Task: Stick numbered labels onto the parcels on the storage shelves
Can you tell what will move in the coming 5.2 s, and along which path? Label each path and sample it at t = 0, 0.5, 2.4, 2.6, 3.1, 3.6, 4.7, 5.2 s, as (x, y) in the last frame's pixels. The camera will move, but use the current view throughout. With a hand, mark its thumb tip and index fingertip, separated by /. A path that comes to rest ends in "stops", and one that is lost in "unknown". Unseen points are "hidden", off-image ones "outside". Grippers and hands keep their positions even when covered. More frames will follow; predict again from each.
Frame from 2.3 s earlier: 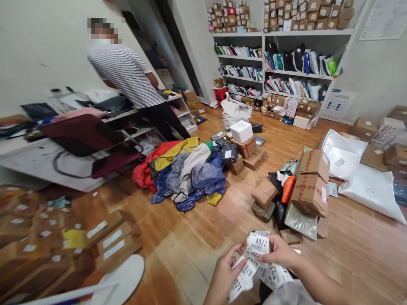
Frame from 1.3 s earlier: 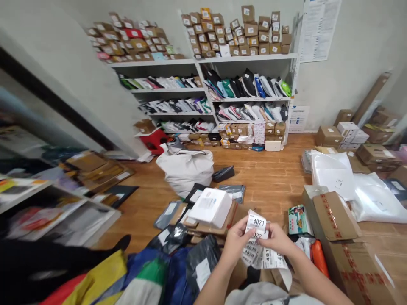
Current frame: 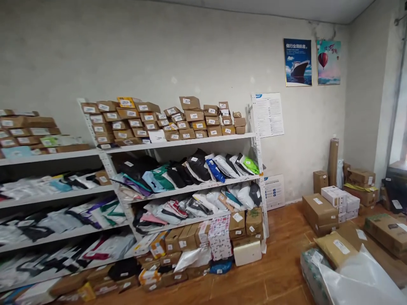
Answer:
strip of numbered labels: outside (235, 206) (240, 162) (234, 160) (230, 152) (227, 149) (230, 141) (227, 143)
white label 4021: hidden (228, 201) hidden (235, 157) (233, 131) stops
white label 4022: hidden (227, 207) hidden (236, 161) (229, 145) (228, 142) (233, 123) (234, 123)
white label 4023: hidden (227, 210) hidden (235, 164) (230, 149) (228, 146) (230, 133) (228, 133)
white label 4019: hidden hidden hidden (232, 165) (230, 151) (227, 148) (230, 137) (228, 137)
white label 4020: hidden hidden hidden hidden (230, 153) (227, 151) (232, 140) (228, 141)
white label 4021: hidden hidden hidden hidden (230, 155) (226, 153) (233, 143) (228, 144)

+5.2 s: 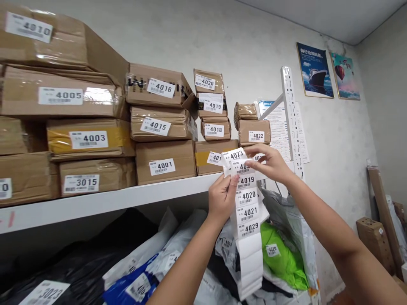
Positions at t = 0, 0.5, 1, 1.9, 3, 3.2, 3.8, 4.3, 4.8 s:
strip of numbered labels: (247, 208) (247, 209) (244, 210) outside outside hidden outside hidden hidden
white label 4023: (244, 168) (242, 162) (246, 109) (246, 109) hidden hidden hidden hidden hidden
white label 4019: (246, 181) (244, 177) (242, 180) outside outside outside outside hidden hidden
white label 4020: (247, 197) (246, 193) (244, 197) outside outside hidden outside hidden hidden
white label 4021: (249, 213) (248, 210) (247, 212) outside hidden hidden hidden hidden hidden
left hand: (236, 177)/(235, 193) (238, 162)/(232, 178) (232, 187)/(226, 202) outside/(248, 304) outside unknown
right hand: (246, 157)/(244, 150) (242, 156)/(244, 157) (247, 107)/(248, 102) (253, 300)/(255, 302) outside outside outside outside outside

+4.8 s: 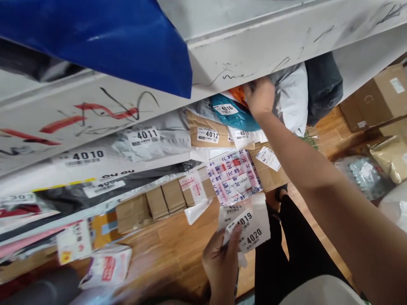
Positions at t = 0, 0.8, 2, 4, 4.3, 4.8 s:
strip of numbered labels: (245, 227) (238, 202) (256, 166) (250, 182) (249, 174) (273, 148)
white label 4019: (241, 222) (234, 194) (255, 153) hidden hidden hidden
white label 4020: (252, 238) (246, 210) (257, 173) hidden (258, 166) (270, 158)
light gray plastic mailer: (275, 91) (262, 96) (266, 103) stops
left hand: (238, 226)/(238, 234) (231, 198)/(230, 203) (248, 156)/(246, 170) (238, 180)/(239, 183) (237, 172)/(237, 174) (261, 144)/(261, 144)
right hand: (241, 85)/(242, 81) (273, 78)/(269, 80) (252, 152)/(249, 151) unknown

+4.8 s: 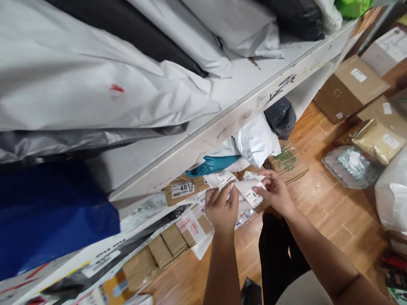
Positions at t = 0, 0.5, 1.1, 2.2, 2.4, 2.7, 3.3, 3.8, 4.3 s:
strip of numbered labels: (242, 188) (249, 182) (256, 187) (270, 170) (288, 160) (299, 151) (284, 158) (278, 167) (284, 161)
white label 4020: (244, 194) (252, 185) (258, 181) hidden hidden (263, 147) stops
white label 4021: (251, 194) (259, 196) (261, 197) (274, 171) (292, 163) (300, 146) (291, 111) (284, 114) (284, 116)
left hand: (230, 188)/(233, 184) (251, 187)/(257, 184) (255, 181)/(256, 193) (270, 175)/(267, 170) (287, 164)/(288, 160) (296, 146)/(294, 152) (282, 158)/(276, 171) (274, 168)/(270, 177) (285, 159)/(277, 172)
right hand: (251, 190)/(254, 177) (255, 187)/(257, 182) (262, 178)/(262, 180) (282, 179)/(278, 174) (297, 161)/(293, 162) (306, 144)/(303, 150) (300, 107)/(291, 116) (291, 110)/(284, 118) (295, 110)/(288, 123)

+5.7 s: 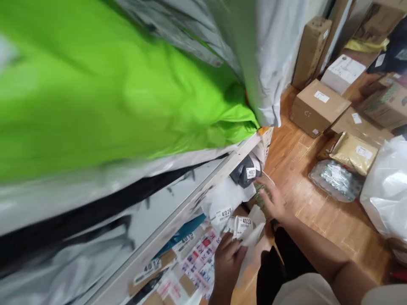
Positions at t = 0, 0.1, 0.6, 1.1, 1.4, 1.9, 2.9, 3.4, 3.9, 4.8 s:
strip of numbered labels: (247, 232) (245, 242) outside hidden hidden outside hidden hidden hidden hidden
left hand: (241, 240)/(239, 256) (236, 253)/(239, 265) outside unknown
right hand: (258, 195)/(254, 181) (272, 203)/(264, 193) outside unknown

